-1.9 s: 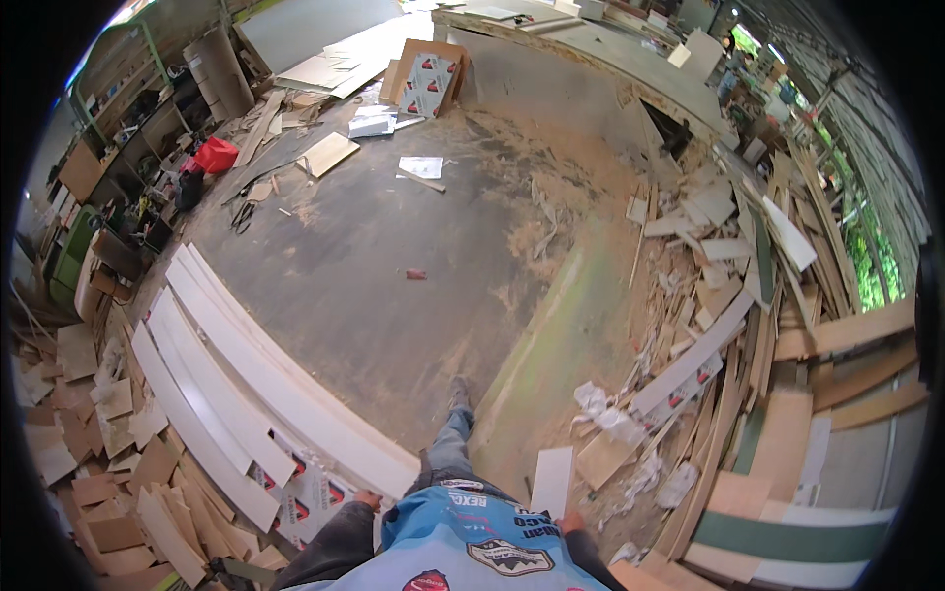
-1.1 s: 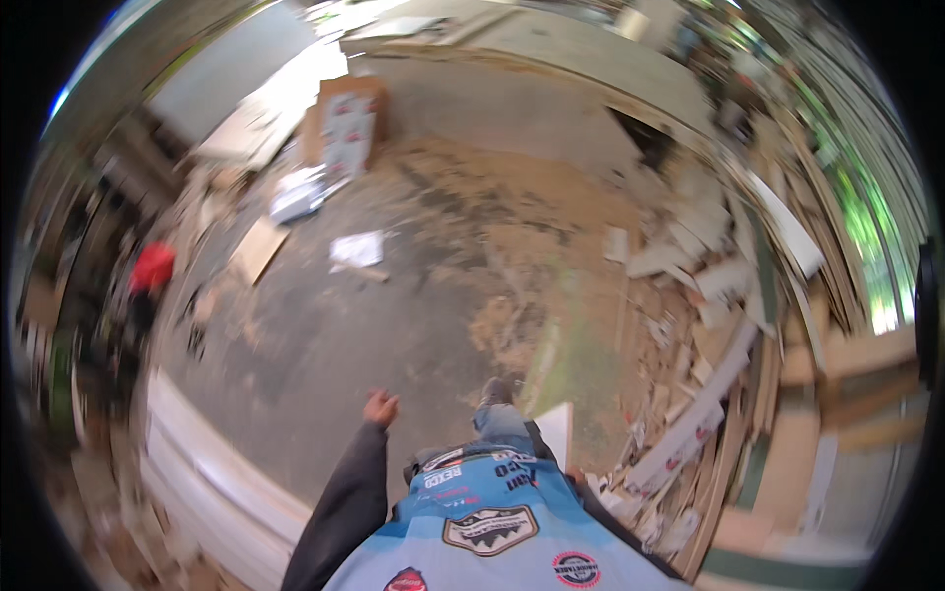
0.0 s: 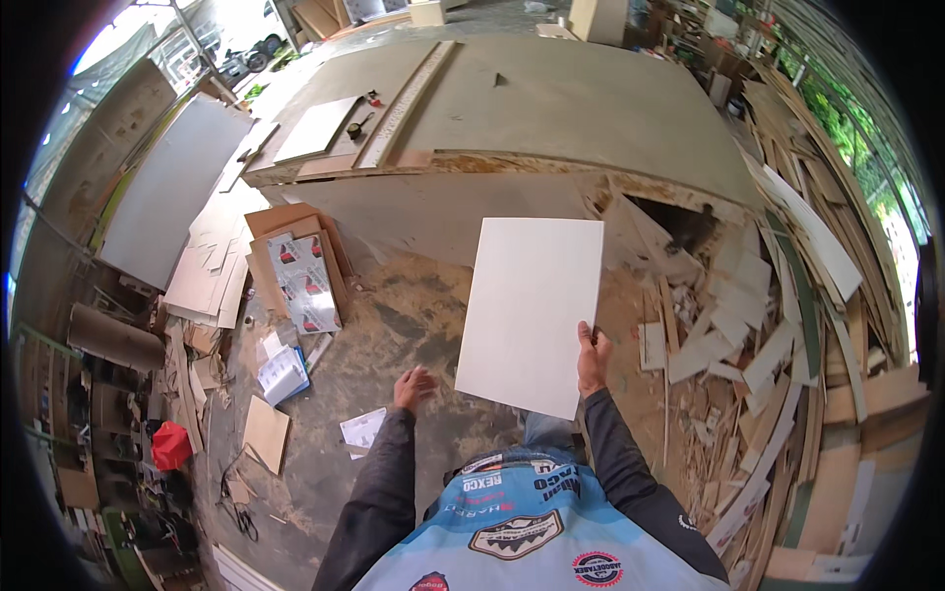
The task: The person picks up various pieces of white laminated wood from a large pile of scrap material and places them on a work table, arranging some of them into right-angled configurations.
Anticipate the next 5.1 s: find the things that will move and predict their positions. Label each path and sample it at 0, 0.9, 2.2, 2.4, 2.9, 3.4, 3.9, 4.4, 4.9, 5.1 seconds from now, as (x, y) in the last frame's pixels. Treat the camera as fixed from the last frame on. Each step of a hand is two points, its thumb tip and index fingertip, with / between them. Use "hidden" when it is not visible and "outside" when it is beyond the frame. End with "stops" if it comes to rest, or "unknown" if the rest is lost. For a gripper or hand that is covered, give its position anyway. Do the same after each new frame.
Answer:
white rectangular panel: (530, 315) (436, 159) (432, 135) (432, 135) hidden hidden hidden hidden hidden hidden
short white laminated board: hidden hidden hidden hidden (721, 323) (721, 323) (704, 261) (710, 265) (704, 268) (704, 258)
long beige plank: hidden hidden hidden hidden (714, 244) (714, 244) (709, 226) (720, 231) stops
left hand: (412, 370)/(420, 375) (384, 219)/(391, 218) (380, 189)/(378, 191) (482, 175)/(475, 170) (712, 165)/(712, 166) (745, 187)/(735, 185) (743, 192)/(738, 190) stops
right hand: (578, 322)/(572, 334) (480, 166)/(483, 178) (472, 152)/(468, 156) (576, 188)/(572, 191) (678, 261)/(674, 259) (708, 271)/(708, 274) (704, 261)/(709, 264) (713, 260)/(720, 270) (707, 264)/(713, 269) (706, 263)/(708, 267)

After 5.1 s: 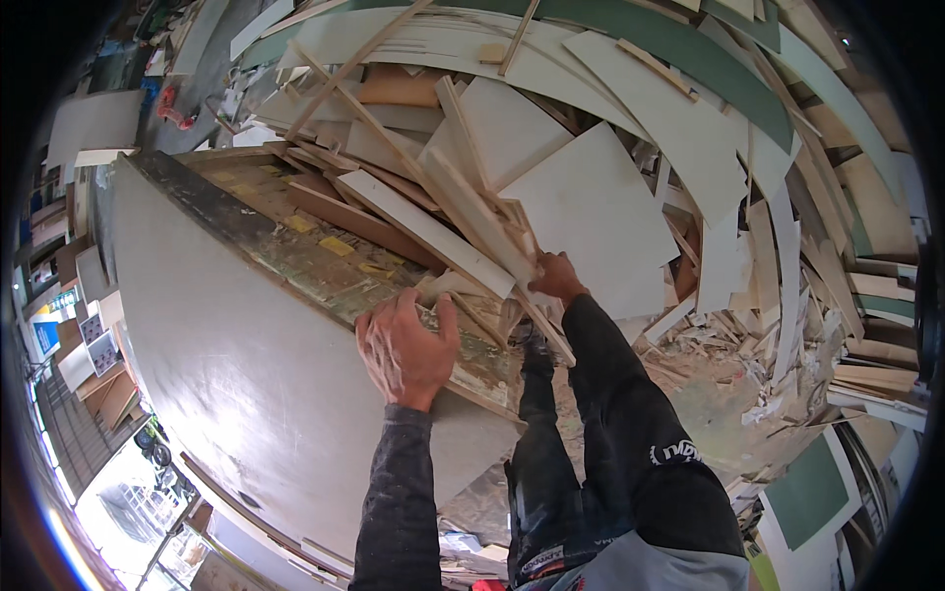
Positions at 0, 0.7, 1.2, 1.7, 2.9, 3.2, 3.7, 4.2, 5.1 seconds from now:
short white laminated board: (509, 229) (504, 215) (546, 105) (255, 354) (271, 374) stops
long white laminated strip: hidden hidden hidden hidden hidden hidden (385, 112) (411, 54) (688, 39)
left hand: (439, 302)/(417, 301) (439, 303)/(419, 307) (433, 308)/(426, 315) (438, 310)/(431, 314) (449, 329)/(435, 331) (453, 326)/(438, 314) (459, 326)/(440, 310) (464, 327)/(441, 306) (453, 320)/(434, 302)
right hand: (530, 288)/(533, 262) (525, 273)/(516, 249) (608, 124)/(609, 113) (278, 344)/(271, 328) (419, 155)/(414, 138) (414, 151)/(414, 142) (414, 129)/(419, 120) (452, 60)/(469, 53) unknown

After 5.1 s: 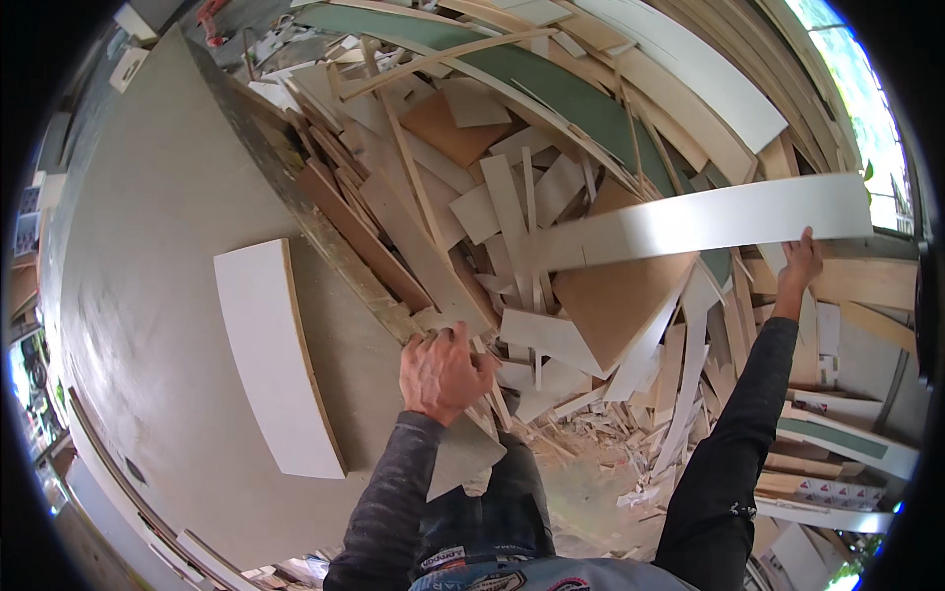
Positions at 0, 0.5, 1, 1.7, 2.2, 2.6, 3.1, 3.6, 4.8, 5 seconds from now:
long white laminated strip: (701, 217) (697, 211) (606, 135) stops
white panel with brown back: (623, 288) (623, 288) (623, 288) (623, 288) (567, 255) (523, 289) stops
wide white laminated panel: hidden hidden hidden (611, 293) (606, 300) (590, 314) (632, 297) (504, 228) stops
left hand: (475, 355)/(457, 335) (470, 352)/(451, 327) (452, 347)/(444, 336) (402, 337)/(403, 329) (398, 333)/(399, 324) (400, 328)/(401, 321) (398, 333)/(402, 325) (391, 336)/(397, 326) (381, 340)/(381, 327) (381, 334)/(384, 324)
right hand: (808, 226)/(800, 228) (770, 326)/(767, 332) (695, 249)/(684, 239) (611, 324)/(630, 333) (596, 344)/(604, 336) (568, 338)/(596, 318) (616, 336)/(651, 318) (528, 255)/(521, 253) (626, 285)/(619, 286) (612, 288)/(607, 286)

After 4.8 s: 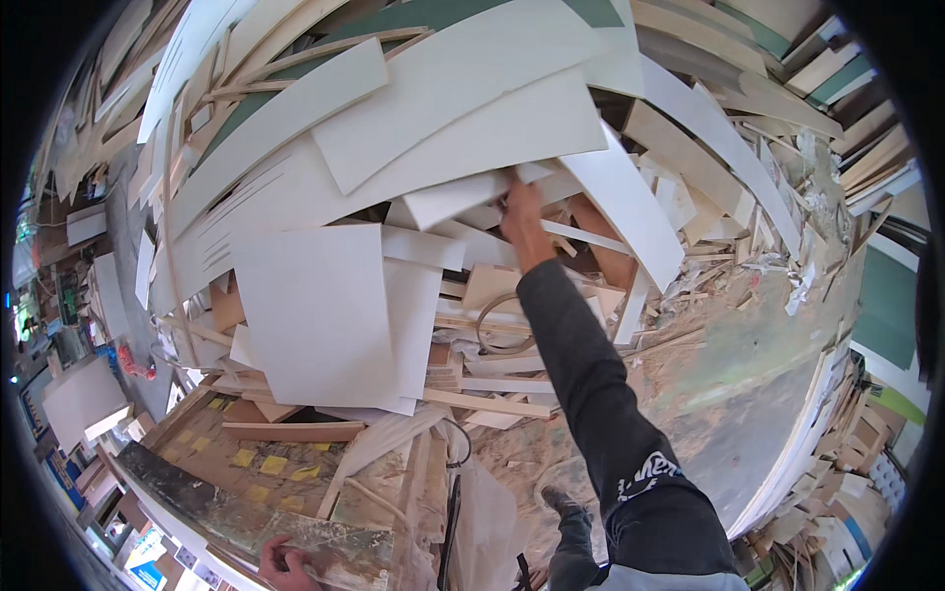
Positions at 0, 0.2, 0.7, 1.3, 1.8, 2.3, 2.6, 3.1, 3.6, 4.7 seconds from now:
medium white laminated offcut: (461, 197) (458, 215) stops
tan plywood offcut: hidden hidden (695, 163) (695, 163) (695, 163) (701, 148) (705, 141) (705, 141) (705, 141) hidden
left hand: (287, 553)/(284, 541) (285, 548)/(284, 537) (271, 531)/(271, 525) (338, 528)/(309, 527) (340, 548)/(327, 543) (349, 582)/(333, 568) outside/(334, 590) outside/(333, 581) outside/(332, 589) (346, 589)/(327, 576)
right hand: (505, 166)/(510, 170) (485, 198)/(487, 198) (534, 360)/(541, 363) (735, 390)/(739, 387) (707, 311)/(708, 310) (620, 143)/(618, 144) (576, 144)/(576, 129) (598, 146)/(591, 133) (594, 151)/(603, 145) (622, 112)/(629, 109)

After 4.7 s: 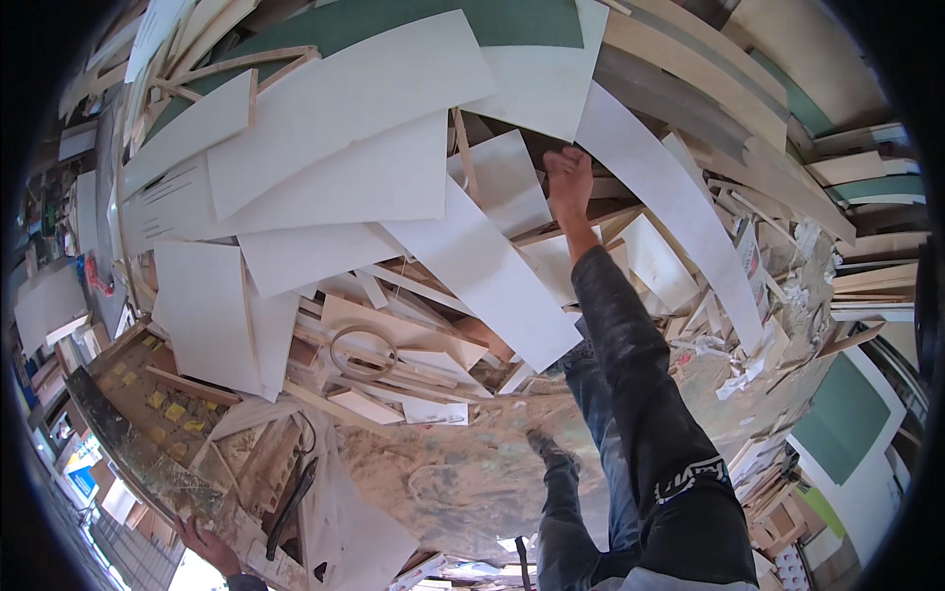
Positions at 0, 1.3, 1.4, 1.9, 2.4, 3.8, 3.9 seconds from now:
long white laminated strip: (189, 130) (189, 130) (189, 130) (189, 130) (162, 150) (88, 389) (88, 389)
left hand: (200, 530)/(190, 517) (218, 534)/(203, 519) (220, 542)/(204, 528) (217, 531)/(202, 519) stops
right hand: (544, 152)/(559, 149) (620, 288)/(624, 295) (613, 289)/(617, 299) (438, 226)/(442, 213) (258, 98)/(282, 78) (266, 332)/(274, 327) (262, 327)/(271, 324)

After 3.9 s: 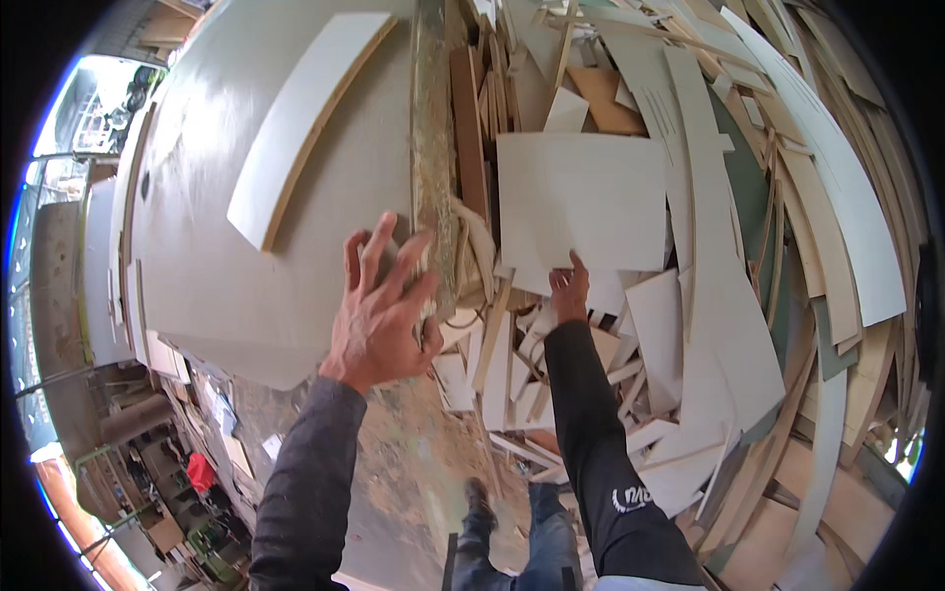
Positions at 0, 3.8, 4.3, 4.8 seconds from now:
wide white laminated panel: (580, 201) (699, 282) stops
thin brown ring: hidden (585, 372) (679, 396) (651, 383)
left hand: (421, 320)/(427, 287) (416, 284)/(428, 254) (418, 278)/(422, 268) (419, 303)/(425, 280)
right hand: (574, 258)/(571, 261) (556, 392)/(569, 393) (683, 384)/(671, 376) (641, 383)/(651, 383)

